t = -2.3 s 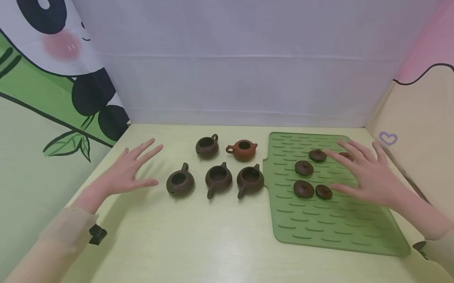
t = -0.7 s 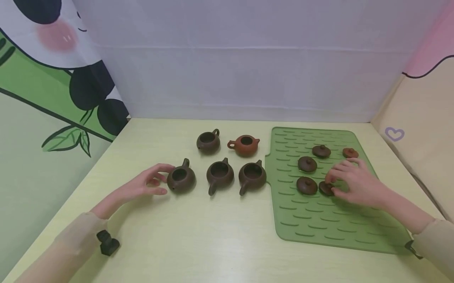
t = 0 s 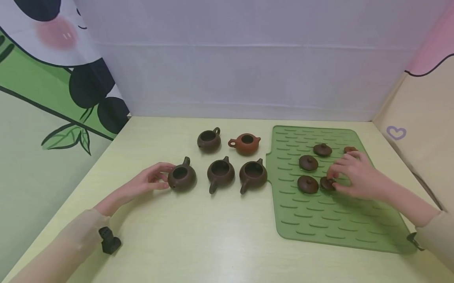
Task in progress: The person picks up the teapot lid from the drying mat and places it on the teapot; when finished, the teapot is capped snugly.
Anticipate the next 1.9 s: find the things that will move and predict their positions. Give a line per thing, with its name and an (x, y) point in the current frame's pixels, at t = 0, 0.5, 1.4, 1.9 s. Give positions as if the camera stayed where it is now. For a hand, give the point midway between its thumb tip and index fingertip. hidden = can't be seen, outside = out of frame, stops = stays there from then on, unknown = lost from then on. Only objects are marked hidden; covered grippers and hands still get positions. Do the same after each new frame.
dark brown teapot lid: (328, 184) (316, 164) (254, 148) (214, 150)
right hand: (325, 183) (311, 164) (252, 146) (214, 147)

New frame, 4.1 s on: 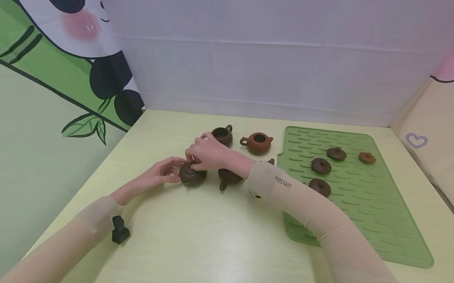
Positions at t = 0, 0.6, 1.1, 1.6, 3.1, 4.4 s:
left hand: (179, 170) (178, 170) (178, 170) (178, 171) (199, 149) (216, 163)
right hand: (187, 165) (183, 156) (196, 152) (217, 149) (284, 164) (302, 173)

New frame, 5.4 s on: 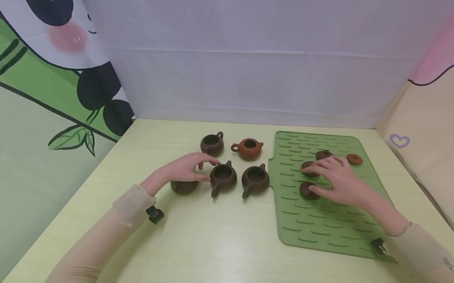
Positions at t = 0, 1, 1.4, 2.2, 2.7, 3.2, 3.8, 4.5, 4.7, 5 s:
dark brown teapot lid: (310, 190) (310, 190) (310, 190) (294, 173) (268, 159) (242, 160) (227, 163) (223, 170) stops
right hand: (299, 180) (304, 188) (305, 188) (290, 171) (263, 157) (238, 158) (223, 160) (217, 167) stops

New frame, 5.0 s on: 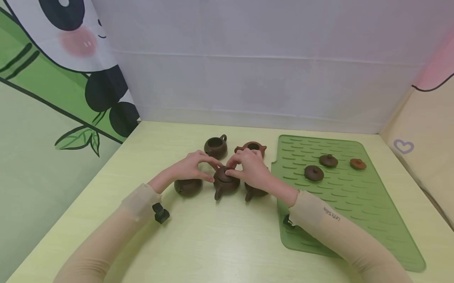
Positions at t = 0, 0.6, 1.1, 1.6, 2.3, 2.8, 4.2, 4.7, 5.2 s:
dark brown teapot lid: (314, 173) (314, 173) (314, 173) (314, 173) (314, 173) (314, 173) (314, 173) (314, 173) (306, 187)
left hand: (212, 174) (213, 174) (213, 174) (212, 174) (212, 168) (221, 164) (238, 182) stops
right hand: (220, 171) (219, 172) (219, 172) (219, 172) (242, 172) (266, 168) (301, 180) (306, 181) (306, 181)

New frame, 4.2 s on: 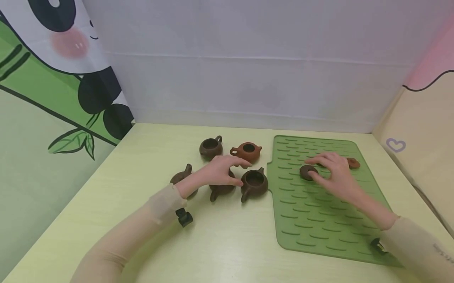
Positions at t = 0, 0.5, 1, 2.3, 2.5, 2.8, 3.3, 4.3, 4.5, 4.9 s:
dark brown teapot lid: (309, 172) (309, 172) (308, 173) (280, 168) (272, 171) (264, 173) (256, 178) stops
left hand: (240, 174) (239, 176) (239, 177) (240, 177) (240, 177) (240, 177) (240, 176) (238, 175) (233, 162) (205, 133)
right hand: (301, 168) (304, 170) (304, 170) (276, 165) (269, 168) (261, 170) (253, 175) (250, 178) stops

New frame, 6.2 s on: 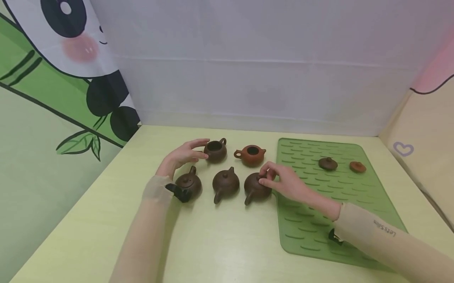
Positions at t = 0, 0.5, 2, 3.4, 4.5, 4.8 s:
dark brown teapot lid: (328, 164) (328, 164) (328, 164) (327, 164) (299, 142) (279, 135)
right hand: (253, 179) (253, 180) (305, 152) (321, 159) (293, 139) (273, 132)

